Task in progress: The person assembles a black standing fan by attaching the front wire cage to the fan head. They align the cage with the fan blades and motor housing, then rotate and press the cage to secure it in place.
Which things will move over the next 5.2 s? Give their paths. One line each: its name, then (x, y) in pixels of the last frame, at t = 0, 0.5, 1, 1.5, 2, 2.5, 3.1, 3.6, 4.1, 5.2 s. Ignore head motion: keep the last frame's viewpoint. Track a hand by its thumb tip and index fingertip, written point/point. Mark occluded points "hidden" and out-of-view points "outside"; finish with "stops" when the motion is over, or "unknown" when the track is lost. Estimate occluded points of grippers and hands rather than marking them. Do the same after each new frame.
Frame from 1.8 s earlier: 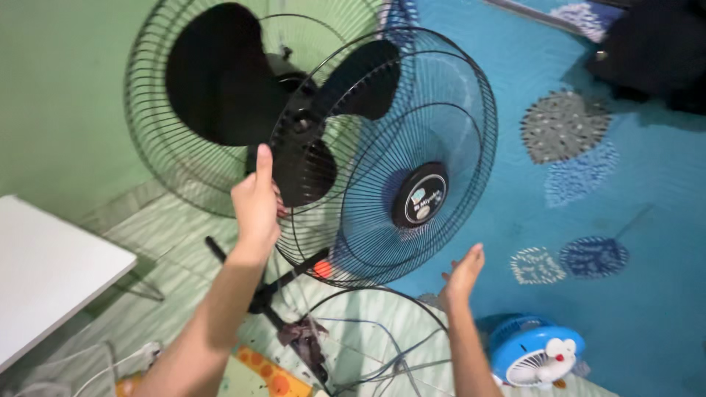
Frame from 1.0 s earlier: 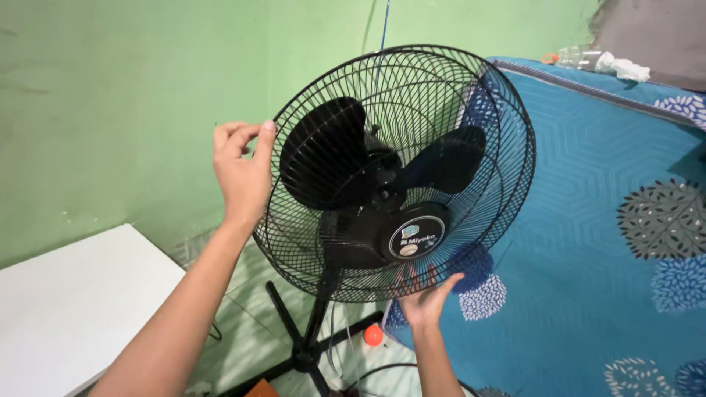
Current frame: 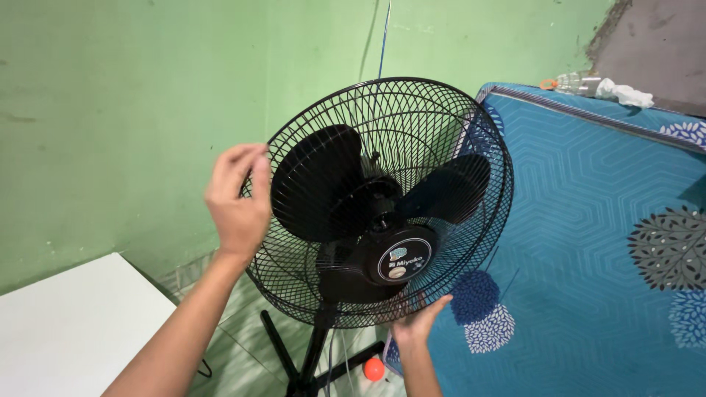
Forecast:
black wire front fan cage: (386, 221) (382, 213) (380, 215) (380, 214) (374, 207) (380, 213) (370, 219) (376, 203) (381, 196) (392, 202)
left hand: (265, 159)/(262, 148) (341, 220)/(369, 202) (399, 274)/(414, 226) (411, 294)/(449, 264) (407, 286)/(439, 250) (406, 273)/(436, 241) (403, 288)/(426, 259) (407, 282)/(433, 252) (409, 275)/(443, 241) (415, 276)/(450, 245)
right hand: (451, 299)/(413, 281) (450, 299)/(417, 281) (453, 299)/(419, 274) (454, 303)/(424, 277) (448, 299)/(417, 279) (484, 372)/(476, 373) (414, 365)/(394, 355) (413, 310)/(402, 302) (406, 309)/(406, 298) (413, 314)/(414, 300)

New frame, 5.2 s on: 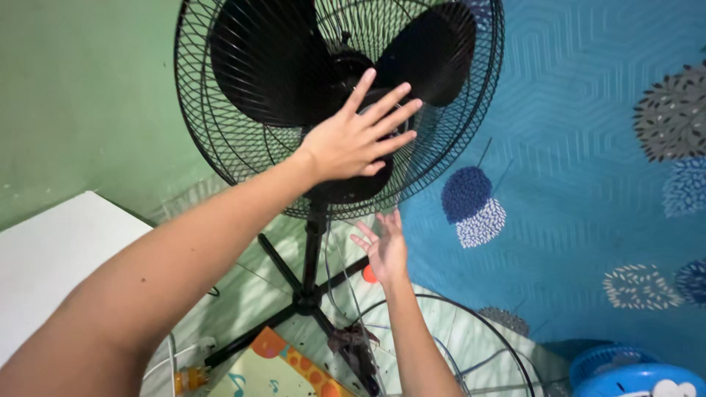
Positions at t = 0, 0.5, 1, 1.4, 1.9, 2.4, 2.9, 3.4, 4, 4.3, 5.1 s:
black wire front fan cage: (349, 86) (344, 108) (340, 129) (359, 139) (311, 105) (297, 100) (321, 95) (318, 67) (329, 77) (330, 83) (330, 88)
black plastic fan rim ring: (485, 321) (485, 321) (485, 321) (485, 321) (485, 321) (427, 293) (405, 268) (443, 213) (506, 46) outside outside
right hand: (389, 219)/(392, 207) (455, 330)/(463, 328) outside (358, 326)/(360, 318) (415, 371)/(420, 370) outside (469, 313)/(465, 295) (432, 242)/(428, 224) (505, 44)/(454, 17) outside outside

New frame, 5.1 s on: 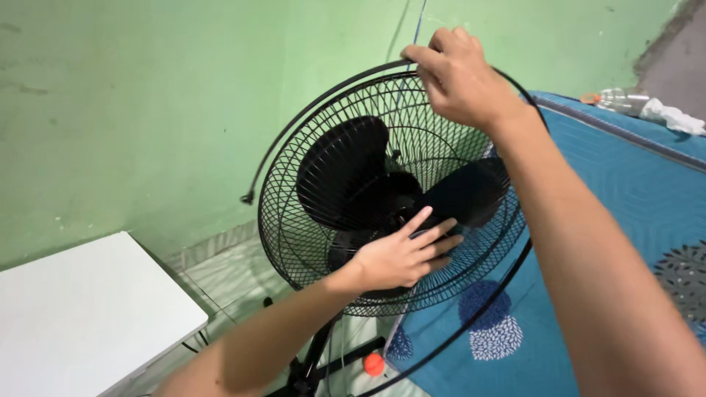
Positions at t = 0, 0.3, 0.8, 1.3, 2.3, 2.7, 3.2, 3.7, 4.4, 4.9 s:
black plastic fan rim ring: (499, 73) (479, 81) (515, 65) (506, 78) (488, 72) (485, 77) (484, 75) (444, 51) (406, 69) (406, 69)
right hand: (430, 70)/(416, 50) (431, 73)/(430, 64) (515, 72)/(513, 66) (507, 86)/(504, 85) (492, 77)/(490, 75) (487, 82)/(485, 78) (487, 83)/(486, 77) (432, 63)/(436, 53) (373, 78)/(387, 69) (374, 79)/(381, 73)

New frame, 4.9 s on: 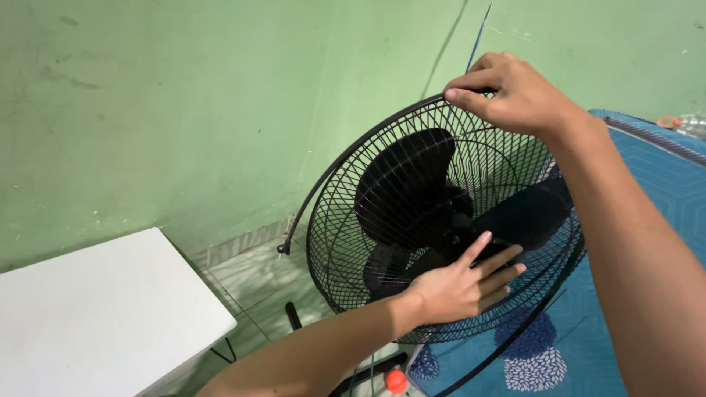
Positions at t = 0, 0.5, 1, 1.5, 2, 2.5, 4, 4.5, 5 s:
black plastic fan rim ring: (485, 92) (522, 91) (568, 133) (571, 158) (578, 176) (574, 186) (681, 127) (631, 140) (622, 85)
right hand: (450, 101)/(452, 92) (527, 71)/(537, 28) (576, 254)/(579, 239) (557, 258)/(550, 245) (541, 275)/(528, 269) (513, 300)/(510, 286) (650, 191)/(654, 171) (629, 197)/(620, 183) (622, 148)/(609, 148)

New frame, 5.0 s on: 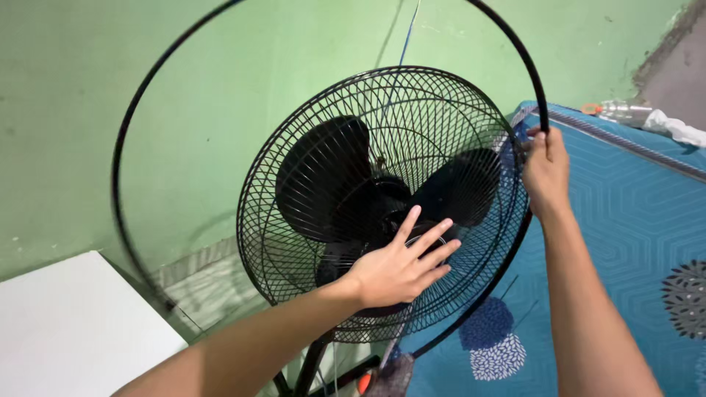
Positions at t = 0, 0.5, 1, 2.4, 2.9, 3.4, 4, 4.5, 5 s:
black plastic fan rim ring: (534, 77) (526, 95) (522, 61) (507, 91) (491, 110) (490, 121) (487, 118) (501, 121) (494, 96)
dark brown rag: (392, 377) (397, 360) (399, 360) (400, 371) (439, 355) (423, 351) (409, 354) (442, 379) outside
left hand: (424, 287)/(449, 265) (423, 291)/(445, 268) (420, 288)/(442, 269) (419, 297)/(438, 279) (419, 296)/(438, 278) (425, 295)/(442, 277) (416, 298)/(430, 280) stops
right hand: (540, 134)/(529, 135) (535, 140)/(524, 135) (536, 143)/(523, 138) (530, 141)/(517, 140) (518, 141)/(503, 137) (515, 150)/(500, 144) (509, 139)/(496, 146) (522, 142)/(511, 126) (508, 123)/(506, 107)

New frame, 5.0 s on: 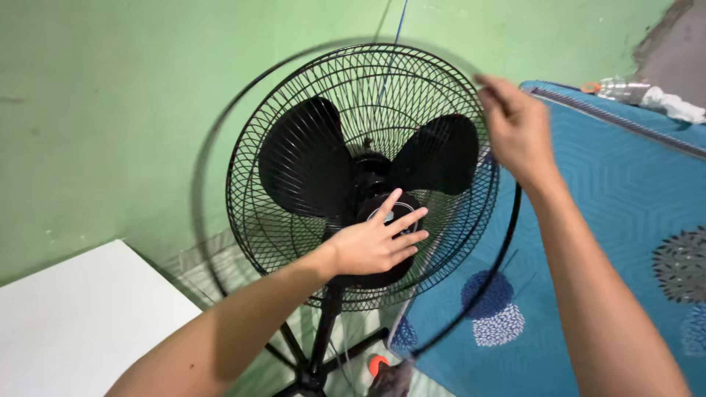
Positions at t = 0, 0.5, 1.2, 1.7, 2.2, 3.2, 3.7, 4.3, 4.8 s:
black wire front fan cage: (371, 193) (364, 190) (356, 214) (362, 219) (357, 216) (356, 223) (352, 220) (352, 205) (359, 203)
black plastic fan rim ring: (469, 68) (507, 249) (442, 241) (454, 231) (479, 200) (483, 206) (470, 207) (397, 266) (414, 251)
dark brown rag: (392, 380) outside outside outside outside outside outside outside outside
left hand: (395, 260)/(415, 247) (387, 246)/(407, 236) (376, 242)/(397, 230) (387, 244)/(403, 237) (381, 238)/(404, 231) (386, 235)/(404, 232) (388, 232)/(403, 224) (381, 245)/(392, 232) (380, 254)/(400, 242)
right hand: (483, 95)/(481, 80) (553, 307)/(551, 300) outside/(411, 396) outside outside outside outside (413, 342)/(418, 316) (430, 261)/(445, 261)

